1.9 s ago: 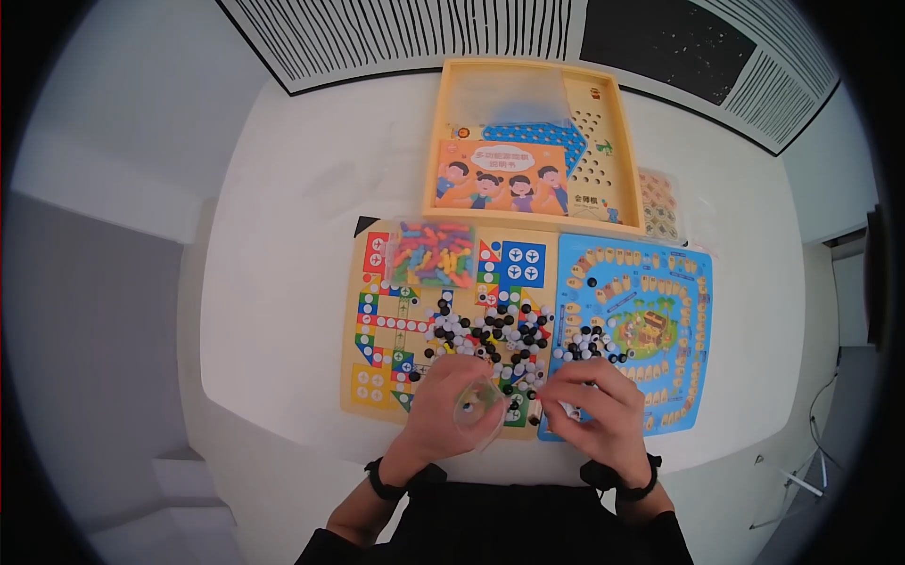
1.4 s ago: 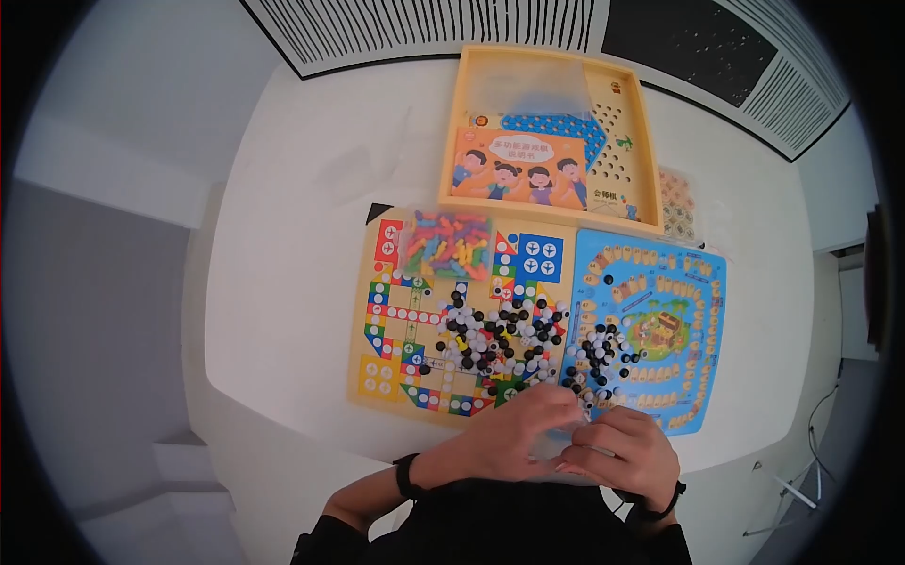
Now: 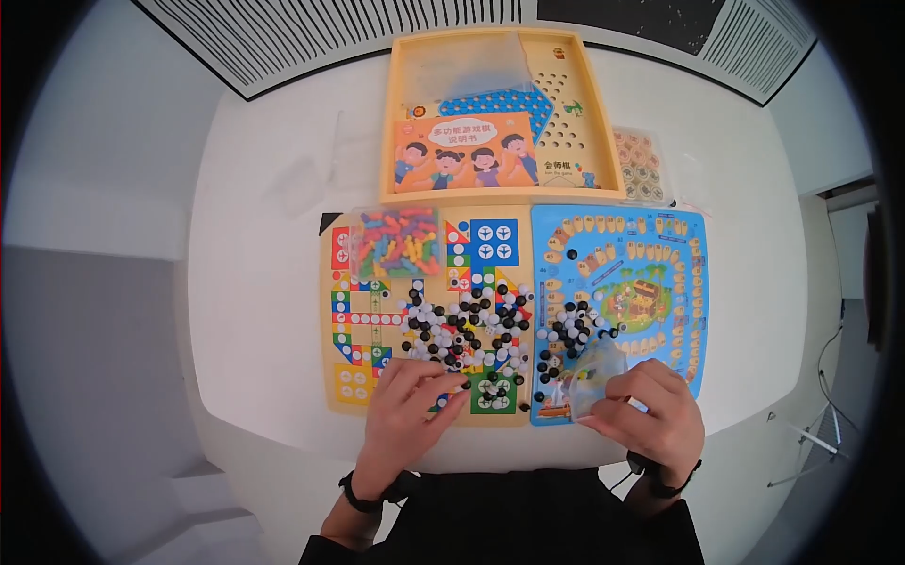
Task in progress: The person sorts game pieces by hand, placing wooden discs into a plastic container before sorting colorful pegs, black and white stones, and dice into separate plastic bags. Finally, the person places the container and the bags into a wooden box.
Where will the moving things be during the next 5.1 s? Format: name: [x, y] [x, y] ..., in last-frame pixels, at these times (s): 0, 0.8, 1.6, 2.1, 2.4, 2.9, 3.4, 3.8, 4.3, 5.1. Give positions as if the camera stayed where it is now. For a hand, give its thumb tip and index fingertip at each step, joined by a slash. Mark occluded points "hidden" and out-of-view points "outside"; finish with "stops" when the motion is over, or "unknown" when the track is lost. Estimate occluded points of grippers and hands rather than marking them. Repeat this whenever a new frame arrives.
clear zip bag of colorful pawns: [594, 381] [565, 393] [583, 393] [586, 394] [602, 387] [596, 389] [594, 392] [592, 393] [591, 393] [590, 386]
red pawn: [465, 387] [560, 418] hidden hidden hidden hidden hidden hidden hidden hidden
yellow pawn: hidden hidden hidden hidden hidden hidden [478, 324] [469, 312] [473, 311] [588, 429]
left hand: [466, 399]/[464, 380] [544, 436]/[557, 418] [475, 373]/[476, 355] [528, 414]/[534, 394] [467, 337]/[470, 322] [467, 332]/[465, 318] [469, 329]/[466, 316] [467, 321]/[469, 303] [470, 318]/[471, 303] [582, 443]/[579, 425]
right hand: [587, 425]/[604, 414] [563, 442]/[572, 435] [578, 434]/[588, 424] [579, 443]/[591, 435] [594, 430]/[609, 423] [587, 432]/[601, 425] [584, 433]/[598, 425] [582, 434]/[597, 427] [582, 435]/[594, 426] [580, 439]/[590, 431]

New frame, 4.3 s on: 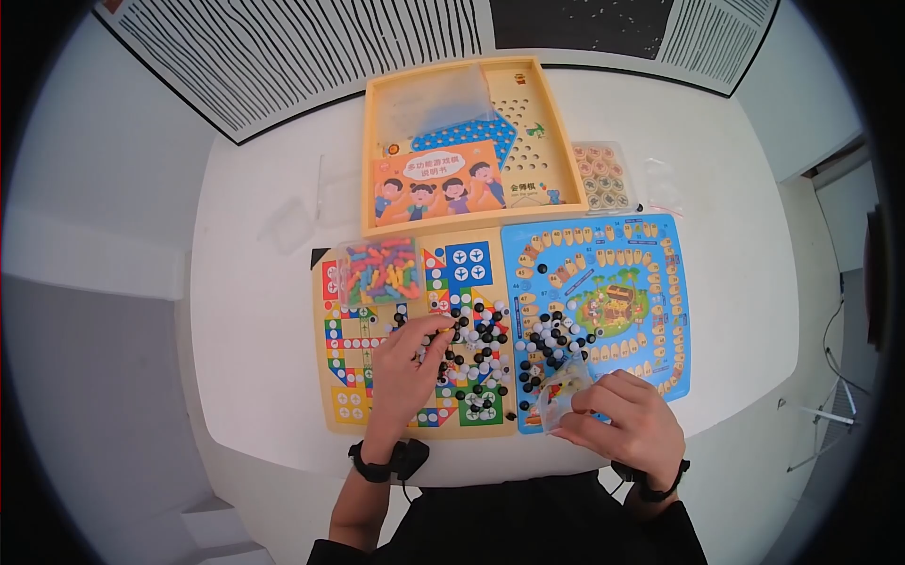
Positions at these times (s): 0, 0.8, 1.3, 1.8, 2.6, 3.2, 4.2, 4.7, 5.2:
clear zip bag of colorful pawns: [566, 394] [564, 387] [578, 391] [579, 394] [573, 392] [576, 384] [530, 465] [515, 467] [512, 468]
yellow pawn: [450, 328] [559, 424] hidden hidden hidden hidden hidden hidden hidden
red pawn: hidden hidden hidden hidden [443, 348] [577, 414] hidden hidden hidden
left hand: [449, 334]/[449, 321] [558, 440]/[550, 421] [504, 340]/[508, 326] [511, 335]/[508, 324] [434, 355]/[432, 343] [560, 427]/[571, 409] [504, 492]/[513, 476] [501, 491]/[505, 483] [504, 495]/[506, 488]
right hand: [561, 435]/[571, 425] [561, 439]/[568, 430] [575, 434]/[587, 423] [574, 435]/[586, 424] [572, 432]/[584, 424] [569, 437]/[578, 427] [546, 488]/[542, 483] [529, 492]/[530, 487] [528, 495]/[532, 489]

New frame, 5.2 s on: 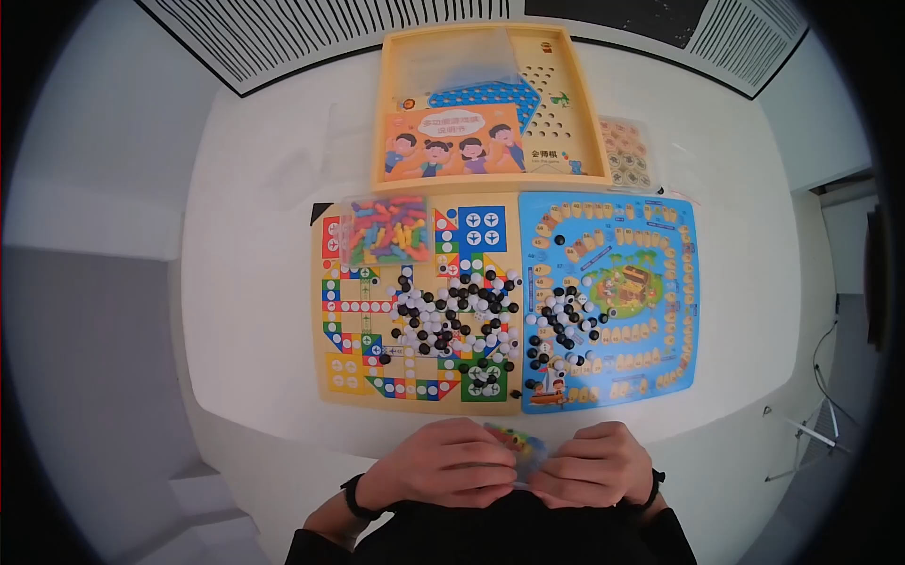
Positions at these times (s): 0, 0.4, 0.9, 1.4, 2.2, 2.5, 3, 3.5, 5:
clear zip bag of colorful pawns: [519, 451] [519, 446] [521, 445] [519, 450] [516, 456] [520, 451] [521, 429] [520, 458] [550, 436]
left hand: [508, 479]/[513, 473] [506, 477]/[510, 472] [513, 479]/[514, 472] [504, 482]/[512, 484] [489, 486]/[495, 485] [484, 478]/[489, 483] [506, 465]/[511, 463] [499, 482]/[500, 477] [532, 448]/[538, 443]
right hand: [533, 480]/[539, 475] [533, 479]/[538, 476] [530, 476]/[534, 476] [525, 480]/[529, 480] [538, 474]/[546, 473] [560, 474]/[565, 469] [525, 468]/[533, 459] [523, 487]/[540, 479] [551, 463]/[568, 445]

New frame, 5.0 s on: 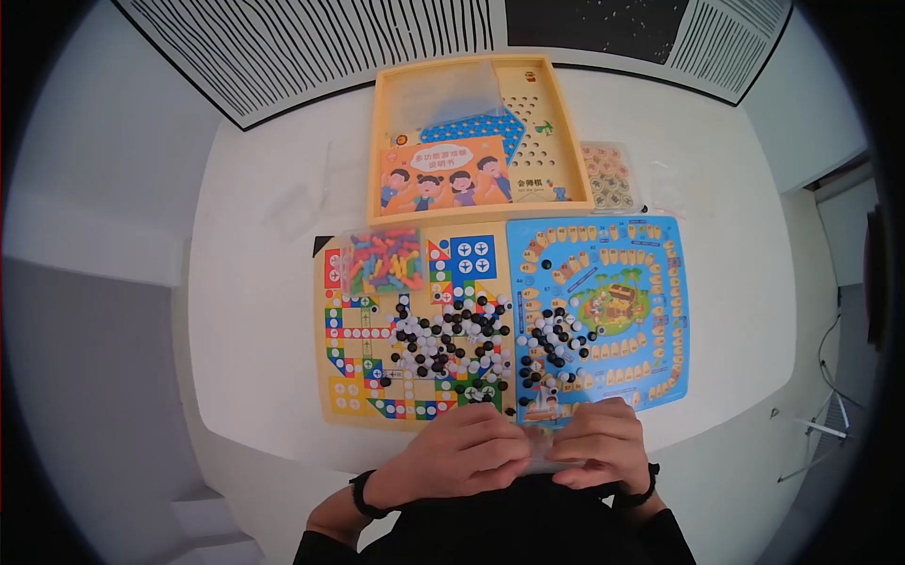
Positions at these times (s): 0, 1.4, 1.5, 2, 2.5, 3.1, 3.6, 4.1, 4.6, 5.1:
clear zip bag of colorful pawns: [539, 446] [522, 462] [523, 475] [534, 470] [538, 465] [587, 430] [672, 242] [659, 162] [661, 155] [547, 185]
left hand: [523, 459]/[526, 453] [501, 487]/[504, 482] [495, 493]/[498, 487] [486, 497]/[488, 492] [487, 497]/[489, 490] [472, 465]/[467, 456] [468, 455]/[461, 445] [470, 447]/[460, 438] [476, 448]/[462, 438] [468, 447]/[458, 434]
right hand: [541, 471]/[555, 454] [528, 490]/[540, 480] [537, 493]/[548, 485] [559, 493]/[573, 484] [563, 495]/[576, 483] [621, 441]/[628, 430] [717, 232]/[717, 234] [694, 175]/[691, 172] [697, 126]/[692, 124] [579, 242]/[577, 230]

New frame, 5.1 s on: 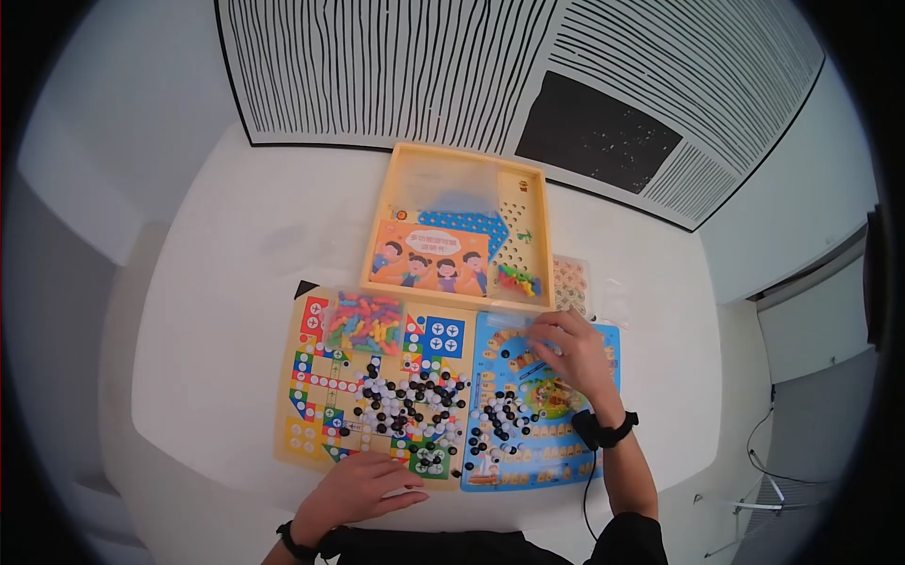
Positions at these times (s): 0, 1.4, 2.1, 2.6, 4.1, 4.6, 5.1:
small clear zip bag: [612, 302] [474, 499] [443, 474] [445, 478] [420, 475] [447, 493] [459, 474]
left hand: [425, 498]/[417, 486] [459, 547]/[459, 486] [450, 502]/[439, 467] [452, 503]/[446, 471] [442, 494]/[436, 463] [450, 521]/[460, 479] [442, 488]/[449, 473]
right hand: [540, 339]/[540, 329] [471, 516]/[460, 511] [486, 446]/[487, 436] [503, 428]/[507, 413] [440, 491]/[436, 474] [457, 506]/[458, 494] [471, 487]/[473, 480]

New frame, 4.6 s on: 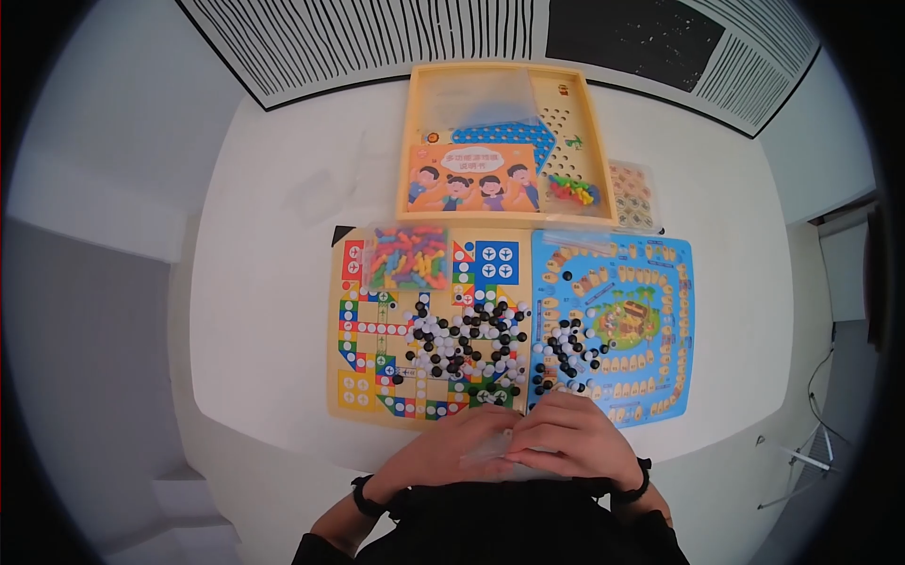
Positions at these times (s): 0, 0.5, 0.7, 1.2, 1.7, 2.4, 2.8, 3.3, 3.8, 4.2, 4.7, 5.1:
small clear zip bag: [491, 455] [500, 431] [512, 436] [515, 446] [516, 449] [511, 457] [522, 456] [505, 440] [513, 445] [518, 459] [527, 463] [532, 464]
left hand: [508, 475]/[521, 426] [498, 439]/[506, 420] [494, 440]/[497, 427] [501, 445]/[504, 441] [501, 446]/[506, 439] [505, 454]/[502, 448] [498, 457]/[496, 450] [500, 436]/[502, 428] [507, 443]/[504, 437] [501, 457]/[503, 455] [500, 462]/[499, 462] [502, 468]/[499, 467]
right hand: [513, 460]/[513, 448] [529, 438]/[531, 430] [529, 438]/[532, 431] [528, 451]/[527, 446] [521, 449]/[525, 446] [512, 455]/[518, 453] [539, 446]/[540, 445] [532, 434]/[528, 431] [518, 442]/[524, 439] [523, 453]/[533, 453] [542, 454]/[553, 455] [554, 456]/[564, 458]

